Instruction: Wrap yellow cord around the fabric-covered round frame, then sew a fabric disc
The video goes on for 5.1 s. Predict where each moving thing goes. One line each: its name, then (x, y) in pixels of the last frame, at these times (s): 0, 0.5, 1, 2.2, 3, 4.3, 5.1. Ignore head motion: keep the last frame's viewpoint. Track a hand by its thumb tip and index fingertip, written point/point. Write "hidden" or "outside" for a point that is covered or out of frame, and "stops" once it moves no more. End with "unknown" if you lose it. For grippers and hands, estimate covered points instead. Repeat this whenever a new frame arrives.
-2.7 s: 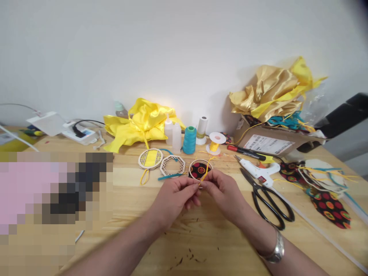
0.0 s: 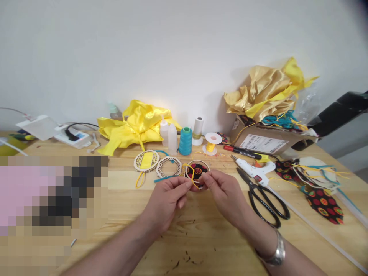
short yellow cord: (193, 179) (204, 185) (199, 180) (196, 178) (199, 176) (199, 175) (195, 176)
left hand: (194, 181)/(196, 186) (203, 197)/(199, 205) (197, 187)/(196, 196) (196, 185)/(196, 196) (197, 185)/(199, 192) (194, 194)/(202, 192) (200, 195)/(203, 186)
right hand: (203, 176)/(200, 187) (204, 172)/(208, 180) (216, 157)/(208, 178) (198, 175)/(197, 188) (198, 184)/(198, 188) (198, 183)/(198, 186) (199, 186)/(196, 190)

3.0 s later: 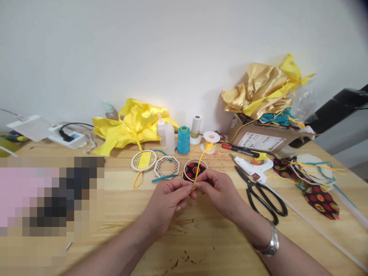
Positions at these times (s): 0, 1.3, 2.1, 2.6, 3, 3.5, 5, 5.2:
short yellow cord: (197, 176) (197, 174) (193, 175) (192, 175) (193, 176) (189, 177) stops
left hand: (195, 185)/(198, 191) (192, 194)/(201, 191) (198, 194)/(201, 185) (195, 191)/(198, 191) (196, 188)/(196, 192) (192, 182)/(192, 186) (191, 181)/(192, 189) (191, 181)/(191, 190)
right hand: (197, 183)/(196, 187) (197, 182)/(196, 185) (198, 186)/(195, 189) (198, 185)/(194, 190) (195, 184)/(193, 186) (196, 183)/(194, 185) (196, 190)/(188, 191) (197, 182)/(192, 186)

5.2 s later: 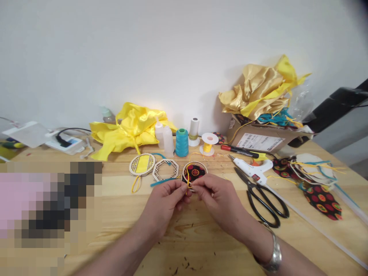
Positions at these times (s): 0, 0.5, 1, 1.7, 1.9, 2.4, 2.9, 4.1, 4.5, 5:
left hand: (190, 185)/(190, 193) (194, 190)/(194, 198) (197, 192)/(198, 195) (196, 192)/(194, 197) (196, 192)/(195, 196) (193, 190)/(197, 196) (193, 193)/(200, 187) (190, 186)/(190, 186) (189, 187)/(188, 188) (190, 184)/(191, 192)
right hand: (196, 186)/(191, 189) (190, 190)/(188, 189) (197, 186)/(194, 191) (196, 184)/(195, 189) (195, 184)/(195, 189) (195, 185)/(194, 188) (196, 188)/(192, 189) (193, 191)/(192, 197) (196, 200)/(191, 197) (190, 191)/(190, 193)

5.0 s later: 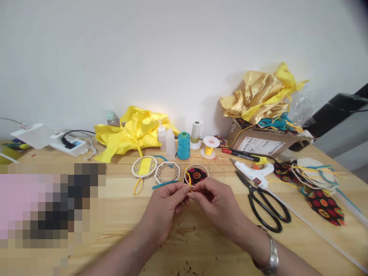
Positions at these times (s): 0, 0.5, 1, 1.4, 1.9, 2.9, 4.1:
left hand: (192, 186)/(193, 194) (191, 185)/(193, 194) (193, 188)/(195, 197) (195, 191)/(195, 202) (196, 192)/(198, 197) (193, 188)/(195, 192) (193, 187)/(193, 191)
right hand: (193, 193)/(192, 195) (196, 185)/(196, 193) (194, 188)/(193, 186) (194, 192)/(192, 193) (199, 189)/(195, 192) (198, 187)/(197, 190) (198, 186)/(197, 190)

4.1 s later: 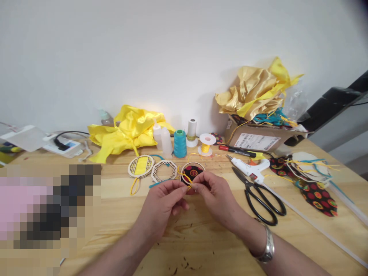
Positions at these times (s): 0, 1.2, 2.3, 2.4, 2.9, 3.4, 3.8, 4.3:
left hand: (189, 185)/(189, 189) (188, 191)/(193, 183) (191, 190)/(194, 195) (192, 190)/(193, 195) (192, 192)/(193, 198) (188, 186)/(188, 189) stops
right hand: (194, 184)/(193, 188) (193, 187)/(192, 190) (193, 187)/(194, 189) (192, 188)/(194, 190) (191, 190)/(193, 191) (188, 192)/(188, 194) (189, 189)/(191, 195) (192, 183)/(192, 190)

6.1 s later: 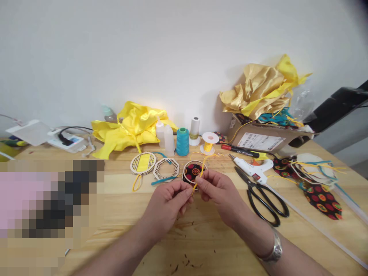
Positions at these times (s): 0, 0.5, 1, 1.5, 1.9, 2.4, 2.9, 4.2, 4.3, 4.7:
short yellow cord: (199, 178) (195, 177) (191, 176) (191, 176) (190, 176) (191, 176) (191, 177) (196, 184) (196, 184) (194, 182)
left hand: (195, 188)/(193, 203) (193, 186)/(191, 198) (190, 181)/(189, 194) (189, 185)/(189, 194) (189, 184)/(188, 197) (188, 185)/(190, 193) (189, 185)/(189, 198) (196, 189)/(193, 204) (196, 189)/(193, 202) (194, 187)/(193, 177)
right hand: (196, 176)/(198, 185) (202, 174)/(208, 191) (191, 191)/(189, 195) (189, 192)/(194, 199) (195, 187)/(201, 193) (189, 192)/(194, 198) (195, 189)/(199, 194) (204, 193)/(200, 197) (203, 190)/(198, 195) (195, 181)/(198, 190)

